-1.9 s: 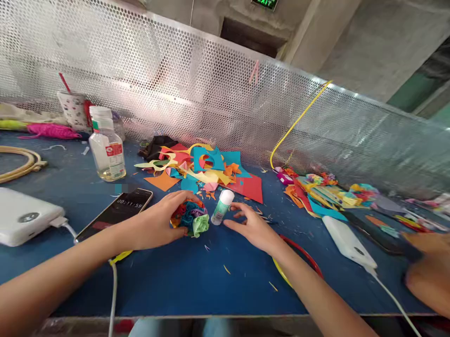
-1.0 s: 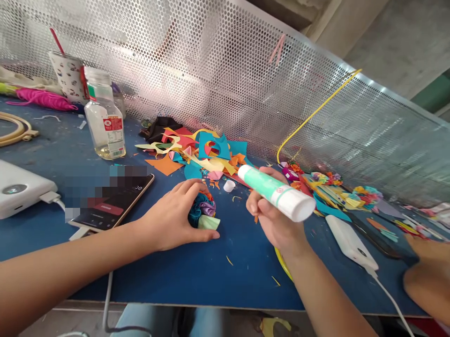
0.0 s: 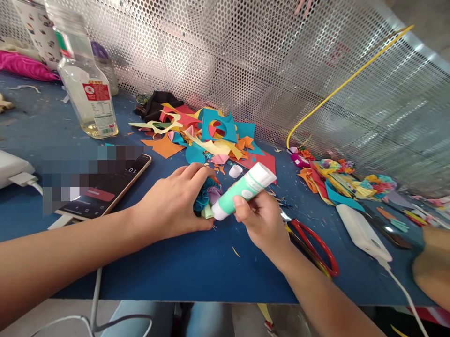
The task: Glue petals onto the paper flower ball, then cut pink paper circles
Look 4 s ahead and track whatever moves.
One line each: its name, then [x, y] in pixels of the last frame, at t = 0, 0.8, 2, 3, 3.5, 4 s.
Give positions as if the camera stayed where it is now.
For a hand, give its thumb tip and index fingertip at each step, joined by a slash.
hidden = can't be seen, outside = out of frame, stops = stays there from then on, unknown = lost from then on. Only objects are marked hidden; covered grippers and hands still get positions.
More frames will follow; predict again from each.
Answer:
green and white glue stick: [242, 192] [238, 187] [245, 196] [241, 188] [254, 180] [245, 186]
left hand: [209, 215]/[213, 179] [209, 210]/[211, 180] [212, 209]/[211, 178] [211, 210]/[213, 182] [223, 202]/[224, 184] [220, 185]/[217, 189]
right hand: [231, 196]/[235, 200] [228, 192]/[231, 200] [221, 200]/[233, 195] [228, 194]/[232, 194] [239, 184]/[246, 165] [225, 191]/[236, 169]

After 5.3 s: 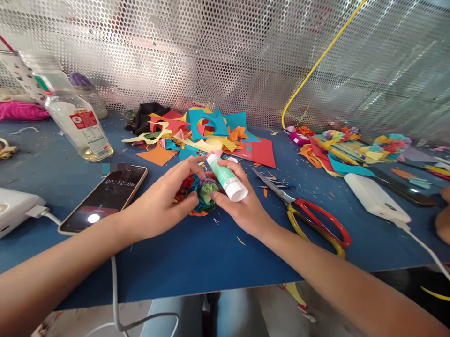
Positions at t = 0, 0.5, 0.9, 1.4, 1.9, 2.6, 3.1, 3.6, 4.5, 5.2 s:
green and white glue stick: [226, 177] [286, 179] [243, 194] [231, 189] [237, 190] [228, 186] [236, 208] [227, 189] [225, 179] [228, 174]
multicolored paper flower ball: [198, 196] [202, 195] [197, 194] [201, 197] [203, 200] [202, 200] [203, 200] [202, 202] [204, 194] [209, 198]
left hand: [196, 193]/[209, 182] [206, 202]/[210, 194] [206, 201]/[207, 185] [218, 217]/[217, 181] [213, 211]/[223, 189] [212, 213]/[221, 187] [212, 214]/[220, 186] [212, 215]/[221, 187] [218, 213]/[216, 175] [203, 192]/[220, 176]
right hand: [212, 194]/[217, 165] [281, 175]/[265, 160] [228, 197]/[224, 182] [219, 188]/[215, 181] [217, 193]/[223, 193] [220, 179]/[217, 188] [215, 209]/[214, 194] [218, 185]/[212, 190] [206, 194]/[216, 170] [214, 178]/[220, 168]

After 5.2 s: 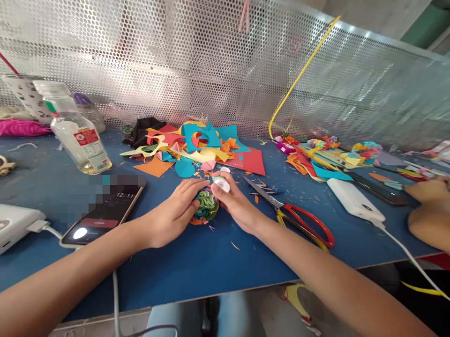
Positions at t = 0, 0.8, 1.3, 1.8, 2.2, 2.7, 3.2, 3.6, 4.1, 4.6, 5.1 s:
green and white glue stick: [221, 183] [219, 186] [220, 188] [220, 188] [222, 186] [222, 185] [252, 185] [226, 199] [217, 188] stops
multicolored paper flower ball: [205, 206] [201, 203] [198, 199] [195, 199] [197, 198] [198, 194] [195, 195] [193, 196] [196, 200] stops
left hand: [200, 201]/[214, 186] [203, 201]/[209, 183] [203, 202]/[205, 178] [199, 203]/[200, 175] [191, 199]/[200, 176] [194, 202]/[201, 202] [193, 200]/[205, 187] [194, 200]/[205, 186] [204, 213]/[208, 182] [200, 211]/[212, 187] [199, 210]/[210, 186]
right hand: [209, 187]/[214, 178] [205, 194]/[212, 179] [205, 197]/[212, 180] [206, 195]/[211, 181] [209, 191]/[213, 180] [207, 188]/[212, 180] [257, 186]/[239, 165] [214, 206]/[212, 190] [216, 183]/[206, 184] [208, 198]/[219, 208] [209, 190]/[207, 193]

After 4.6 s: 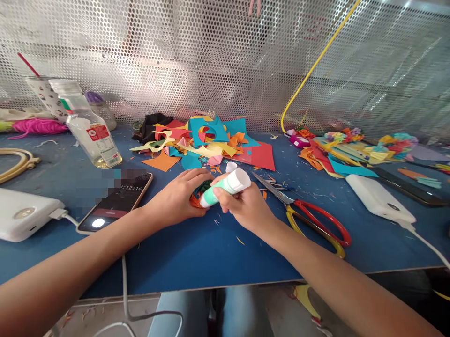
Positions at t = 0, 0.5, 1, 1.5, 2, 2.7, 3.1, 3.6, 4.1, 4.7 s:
green and white glue stick: [224, 188] [223, 185] [225, 184] [222, 181] [225, 187] [229, 190] [228, 193] [263, 177] [231, 174] [228, 177]
left hand: [204, 205]/[216, 181] [204, 204]/[215, 180] [205, 202]/[210, 175] [206, 203]/[208, 174] [206, 204]/[212, 179] [208, 204]/[215, 180] [206, 205]/[213, 179] [207, 206]/[213, 179] [200, 200]/[209, 169] [214, 198]/[222, 180]
right hand: [211, 192]/[223, 202] [213, 184]/[211, 187] [212, 190]/[211, 180] [216, 184]/[211, 181] [211, 194]/[210, 185] [213, 198]/[215, 186] [214, 200]/[214, 186] [250, 171]/[244, 166] [216, 184]/[224, 166] [209, 192]/[220, 168]

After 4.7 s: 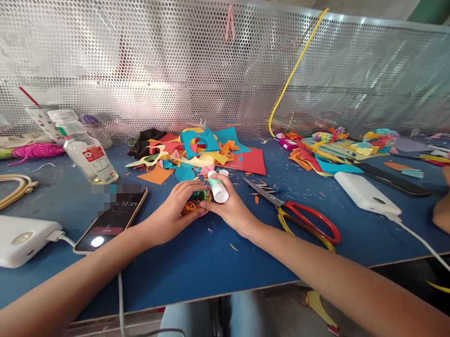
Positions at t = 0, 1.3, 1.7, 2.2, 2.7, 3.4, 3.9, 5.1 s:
green and white glue stick: [217, 186] [215, 191] [218, 187] [219, 190] [220, 190] [229, 212] [217, 198] [222, 203]
multicolored paper flower ball: [197, 201] [193, 199] [194, 209] [198, 215] [196, 214] [198, 214] [200, 217] [203, 221]
left hand: [205, 208]/[212, 190] [204, 209]/[197, 185] [202, 215]/[198, 190] [195, 221]/[201, 199] [200, 216]/[203, 212] [207, 222]/[205, 192] [215, 228]/[213, 208] [211, 233]/[214, 205]
right hand: [200, 202]/[210, 178] [200, 201]/[206, 182] [206, 196]/[212, 180] [206, 197]/[210, 184] [208, 195]/[211, 183] [215, 220]/[211, 207] [216, 187]/[207, 198] [209, 206]/[227, 219]

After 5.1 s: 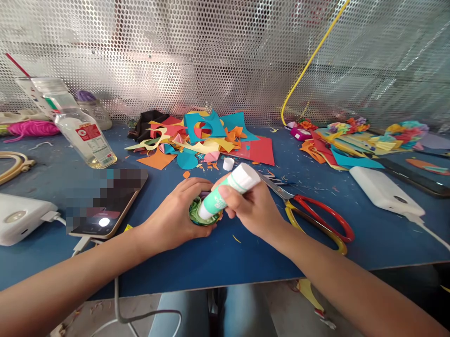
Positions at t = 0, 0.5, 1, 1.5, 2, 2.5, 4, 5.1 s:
green and white glue stick: [227, 192] [233, 200] [231, 220] [233, 214] [238, 203] [282, 186] [216, 181] [213, 185]
multicolored paper flower ball: [205, 211] [204, 207] [202, 204] [202, 206] [203, 205] [201, 203] [196, 214] [195, 212]
left hand: [212, 223]/[217, 194] [209, 223]/[217, 196] [213, 224]/[214, 191] [210, 223]/[214, 192] [212, 223]/[215, 192] [211, 224]/[213, 186] [199, 191]/[208, 196] [204, 197]/[205, 194]
right hand: [212, 194]/[232, 210] [208, 210]/[218, 202] [210, 227]/[213, 203] [216, 217]/[217, 203] [219, 210]/[223, 205] [275, 188]/[256, 163] [203, 200]/[207, 174] [198, 213]/[203, 181]

